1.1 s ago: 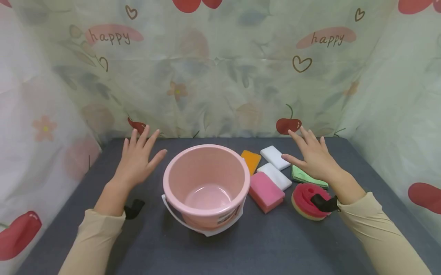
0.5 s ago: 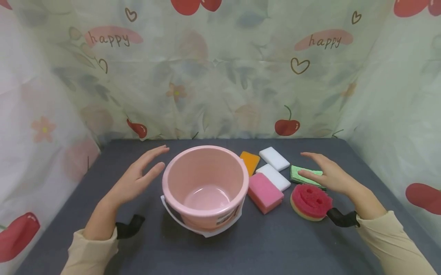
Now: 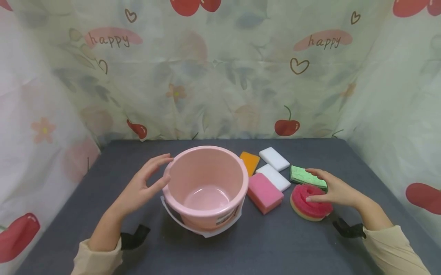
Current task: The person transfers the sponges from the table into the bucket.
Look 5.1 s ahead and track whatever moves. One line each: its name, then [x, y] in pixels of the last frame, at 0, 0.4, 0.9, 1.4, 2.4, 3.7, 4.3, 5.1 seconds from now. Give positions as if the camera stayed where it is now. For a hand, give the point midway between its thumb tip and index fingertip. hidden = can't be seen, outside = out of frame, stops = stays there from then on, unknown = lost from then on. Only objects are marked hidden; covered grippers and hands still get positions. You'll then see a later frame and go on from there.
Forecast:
round pink smiley sponge: [311, 202] [311, 202] [311, 202] [309, 201] [305, 184] [290, 159] [272, 158] [241, 161]
right hand: [303, 183] [303, 191] [303, 196] [303, 196] [300, 180] [285, 159] [269, 158] [240, 161]

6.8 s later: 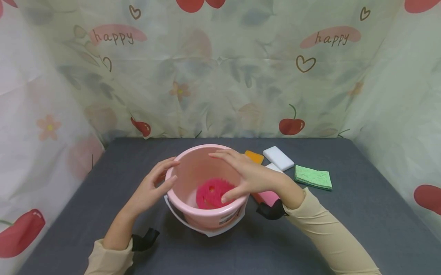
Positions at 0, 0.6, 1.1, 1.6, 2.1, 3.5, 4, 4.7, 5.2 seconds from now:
rectangular pink sponge: [267, 196] [267, 196] [267, 196] [267, 196] [268, 192] [268, 192] [268, 189] [272, 182] [274, 172]
right hand: [215, 176] [234, 167] [258, 165] [263, 183] [265, 188] [266, 189] [266, 186] [270, 180] [274, 172]

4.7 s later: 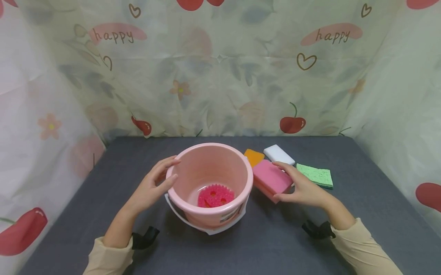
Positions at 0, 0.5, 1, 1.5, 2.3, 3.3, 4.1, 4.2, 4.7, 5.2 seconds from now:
rectangular pink sponge: [272, 180] [274, 170] [275, 160] [273, 152] [262, 148] [241, 150] [230, 156] [227, 156] [221, 163] [218, 168]
right hand: [271, 178] [274, 171] [275, 163] [275, 156] [266, 151] [246, 156] [235, 161] [234, 162] [226, 167] [223, 171]

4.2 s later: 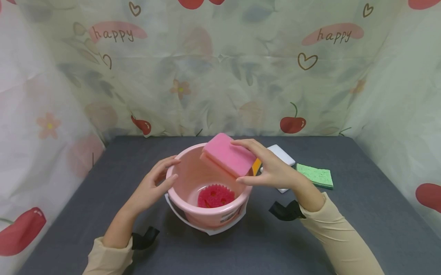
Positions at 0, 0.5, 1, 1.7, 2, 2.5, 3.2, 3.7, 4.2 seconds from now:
rectangular pink sponge: [228, 157] [221, 163] [218, 168] [218, 167] [219, 164] [217, 186] stops
right hand: [234, 162] [226, 167] [223, 172] [222, 170] [223, 169] [223, 168] [240, 160] [253, 155] [261, 150]

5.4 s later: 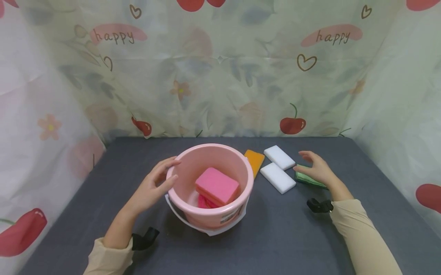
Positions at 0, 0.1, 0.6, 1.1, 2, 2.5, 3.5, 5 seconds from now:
green scouring sponge: [310, 179] [310, 179] [310, 179] [310, 174] [310, 171] [309, 167] [305, 160] [293, 151]
right hand: [293, 159] [294, 160] [299, 166] [302, 170] [304, 167] [304, 162] [302, 154] [290, 147]

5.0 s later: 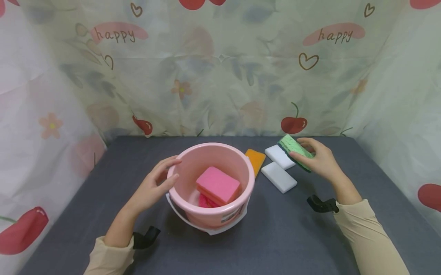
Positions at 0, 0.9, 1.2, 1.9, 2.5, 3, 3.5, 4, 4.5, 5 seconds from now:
green scouring sponge: [296, 151] [288, 150] [285, 148] [274, 148] [257, 155] [245, 159] [232, 162] [222, 165] [212, 173] [206, 180]
right hand: [291, 146] [282, 145] [280, 144] [268, 145] [252, 153] [240, 158] [228, 161] [218, 164] [209, 172] [205, 177]

